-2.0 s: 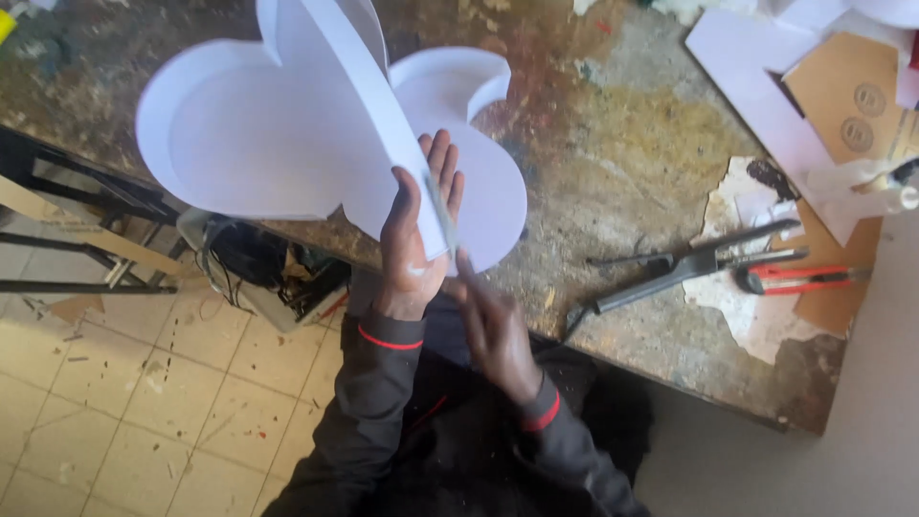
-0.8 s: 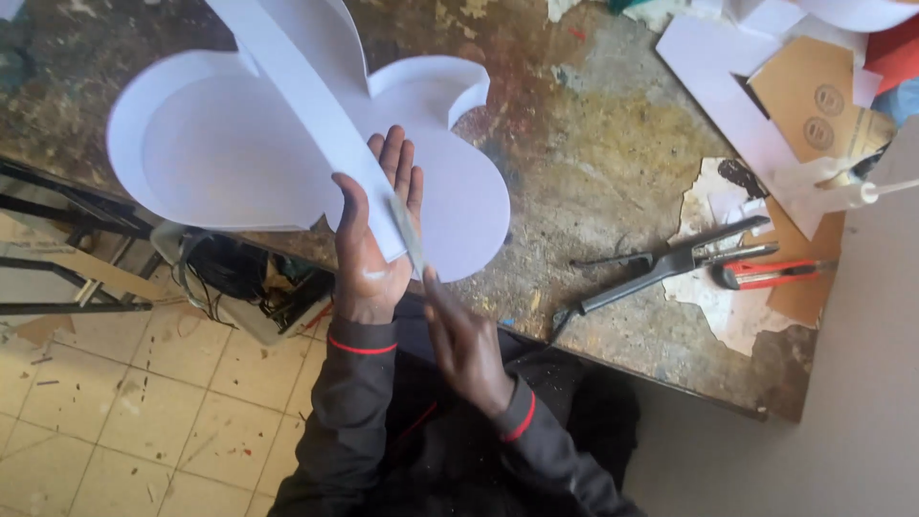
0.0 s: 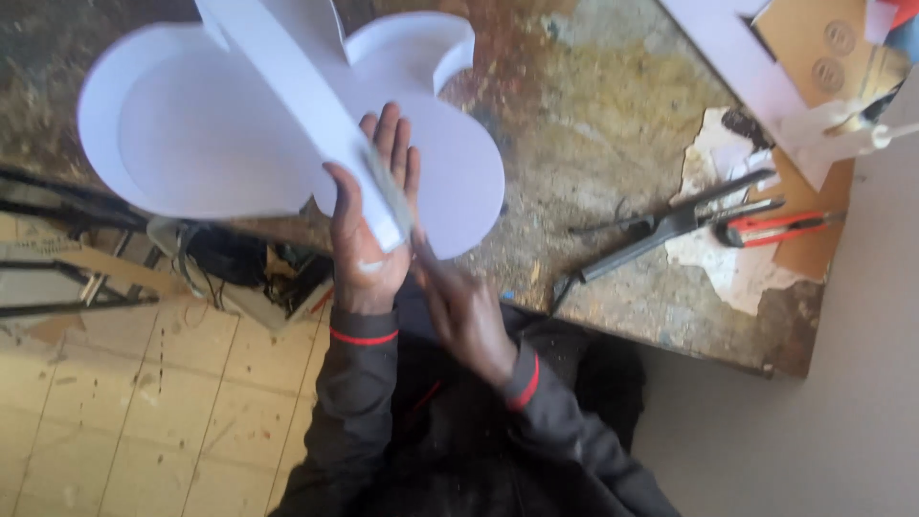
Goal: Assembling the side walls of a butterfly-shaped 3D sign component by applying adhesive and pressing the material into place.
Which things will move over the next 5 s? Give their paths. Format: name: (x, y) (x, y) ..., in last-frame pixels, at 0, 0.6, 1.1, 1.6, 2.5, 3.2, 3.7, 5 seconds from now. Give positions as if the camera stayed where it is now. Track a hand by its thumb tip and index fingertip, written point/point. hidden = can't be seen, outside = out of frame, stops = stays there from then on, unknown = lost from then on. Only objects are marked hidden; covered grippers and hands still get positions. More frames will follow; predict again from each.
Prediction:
long white plastic strip: (297, 83) (295, 83) (261, 70) (320, 93) (278, 76) (273, 95) (275, 83) (274, 99)
flat metal file: (402, 215) (402, 182) (396, 248) (409, 195) (410, 224) (399, 210) (396, 268) (432, 220)
left hand: (320, 168)/(367, 112) (334, 173)/(373, 119) (316, 173)/(358, 128) (351, 174)/(385, 128) (329, 173)/(373, 122) (315, 174)/(353, 122) (322, 177)/(362, 124) (318, 174)/(361, 143)
right hand: (430, 282)/(419, 237) (429, 259)/(422, 212) (417, 298)/(409, 252) (429, 263)/(417, 213) (433, 288)/(425, 242) (415, 280)/(403, 238) (427, 318)/(410, 276) (433, 253)/(410, 233)

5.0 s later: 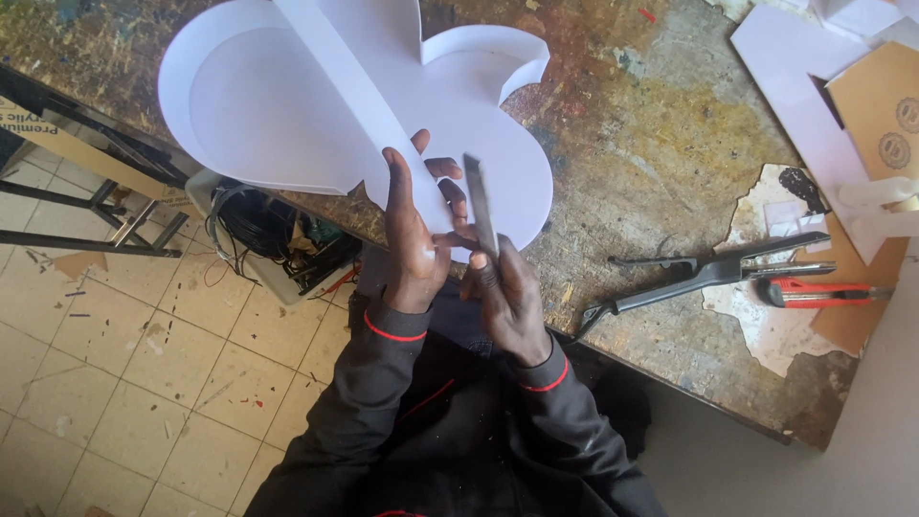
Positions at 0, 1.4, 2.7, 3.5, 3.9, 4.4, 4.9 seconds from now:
long white plastic strip: (352, 80) (389, 91) (394, 85) (421, 54) (393, 56) (351, 49) (320, 39)
flat metal file: (484, 223) (496, 221) (463, 248) (491, 224) (481, 221) (443, 229) (427, 224)
left hand: (382, 160)/(423, 136) (406, 120)/(436, 120) (404, 131)/(467, 94) (456, 136)/(490, 110) (430, 139)/(469, 113) (387, 134)/(437, 115) (371, 148)/(427, 129)
right hand: (480, 256)/(460, 232) (497, 271)/(484, 233) (471, 309)/(479, 259) (487, 279)/(498, 233) (483, 276)/(491, 232) (456, 287)/(457, 232) (442, 293)/(440, 236)

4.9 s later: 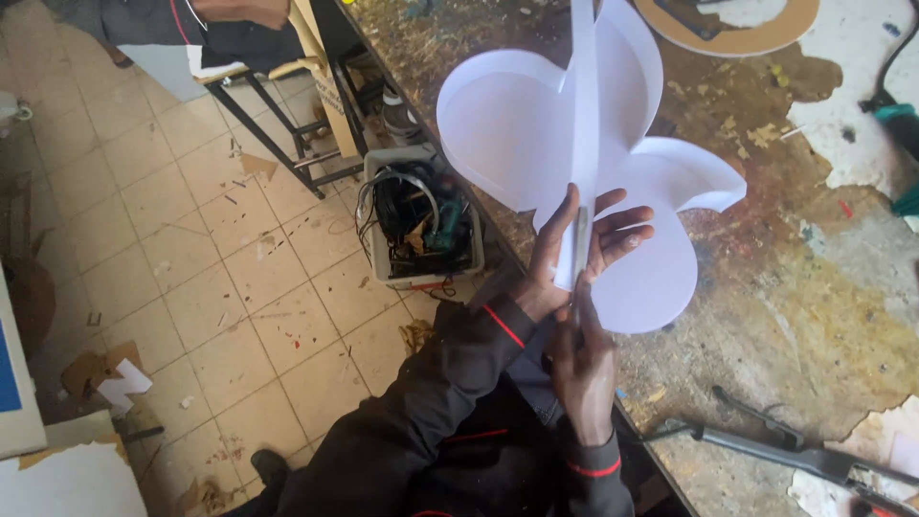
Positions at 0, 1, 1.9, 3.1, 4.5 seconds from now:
long white plastic strip: (586, 98) (596, 138) (604, 146) (597, 130) (595, 154)
flat metal file: (580, 261) (595, 265) (601, 278) (597, 296) (576, 327)
left hand: (569, 186)/(620, 194) (573, 177)/(630, 173) (585, 187)/(641, 181) (574, 188)/(631, 187) (610, 190)/(614, 191)
right hand: (563, 318)/(581, 277) (574, 331)/(594, 291) (577, 337)/(596, 299) (578, 347)/(598, 311) (583, 358)/(581, 320)

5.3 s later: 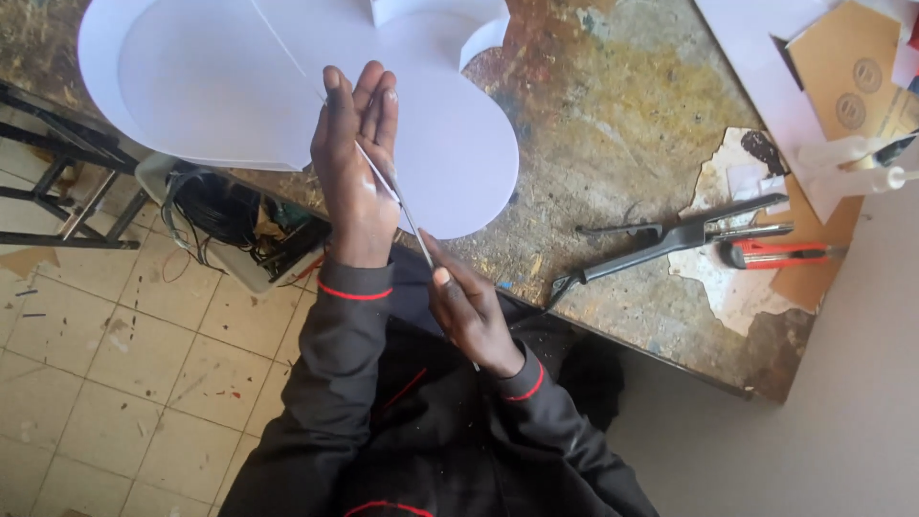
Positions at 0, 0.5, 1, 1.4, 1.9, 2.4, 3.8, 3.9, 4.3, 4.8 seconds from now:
long white plastic strip: (297, 65) (311, 59) (277, 43) (305, 58) (260, 14) (262, 11) (629, 88) (616, 85) (627, 108) (637, 144)
flat metal file: (419, 241) (419, 223) (428, 259) (420, 224) (428, 244) (416, 256) (584, 140) stops
left hand: (331, 94)/(358, 73) (356, 104)/(377, 92) (349, 103)/(368, 95) (356, 104)/(379, 101) (350, 107)/(380, 94) (338, 104)/(379, 94) (474, 247)/(486, 200) (453, 255)/(468, 200) (387, 258)/(403, 194) (345, 150)/(361, 146)
right hand: (440, 277)/(424, 236) (440, 265)/(418, 230) (445, 293)/(426, 253) (438, 264)/(420, 223) (442, 284)/(434, 238) (435, 290)/(419, 246) (486, 193)/(496, 193) (477, 201)/(487, 192) (474, 219)/(455, 193) (428, 162)/(418, 140)

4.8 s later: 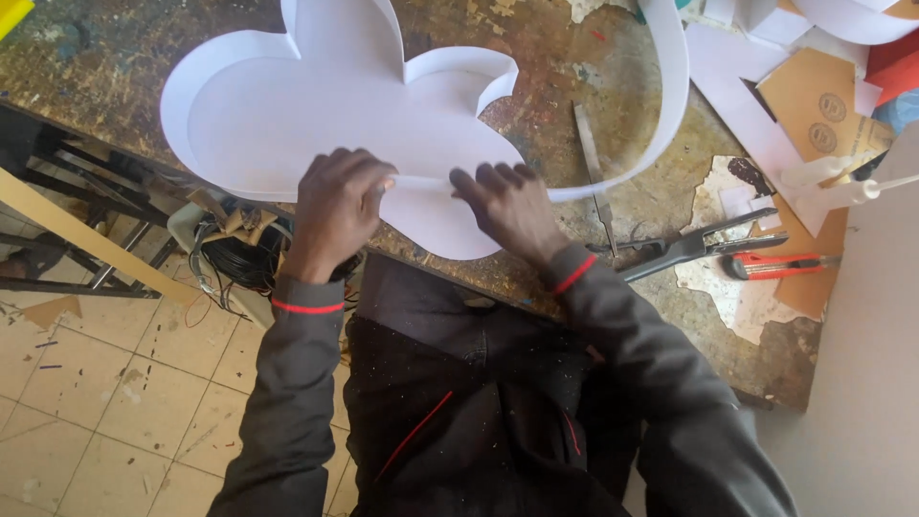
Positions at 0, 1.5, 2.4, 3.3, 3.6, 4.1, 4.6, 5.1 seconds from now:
long white plastic strip: (639, 167) (485, 103) (477, 118) (489, 127) (488, 125) (489, 130) (480, 124) (469, 120)
left hand: (382, 181)/(396, 178) (317, 187)/(335, 198) (320, 192)/(338, 191) (317, 197)/(333, 206) (329, 200)/(332, 206) (314, 196)/(334, 205) (316, 191)/(337, 193) (323, 191)/(338, 191)
right hand: (455, 189)/(445, 171) (365, 176)/(354, 168) (366, 172)/(360, 169) (364, 182)/(365, 174) (363, 183)/(362, 172) (365, 185)/(360, 174) (362, 178)/(369, 181) (364, 185)/(371, 183)

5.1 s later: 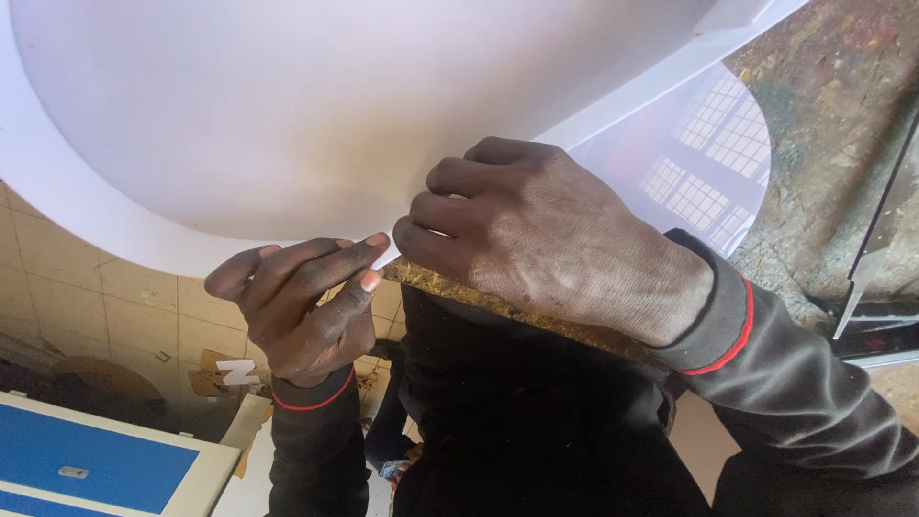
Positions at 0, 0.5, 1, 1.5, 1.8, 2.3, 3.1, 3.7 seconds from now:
long white plastic strip: (668, 75) (659, 81) (660, 82) (655, 86) (660, 86) (658, 85) (604, 117) (600, 130)
left hand: (350, 263)/(377, 275) (335, 265)/(375, 273) (340, 255)/(373, 268) (351, 262)/(377, 273) (341, 261)/(377, 272) (332, 276)/(379, 253) (345, 260)/(375, 262) (324, 275)/(391, 252)
right hand: (418, 219)/(434, 235) (430, 224)/(433, 233) (421, 210)/(445, 237) (426, 211)/(450, 236) (431, 227)/(439, 235) (429, 220)/(442, 234) (462, 197)/(425, 231) (475, 211)/(415, 229)

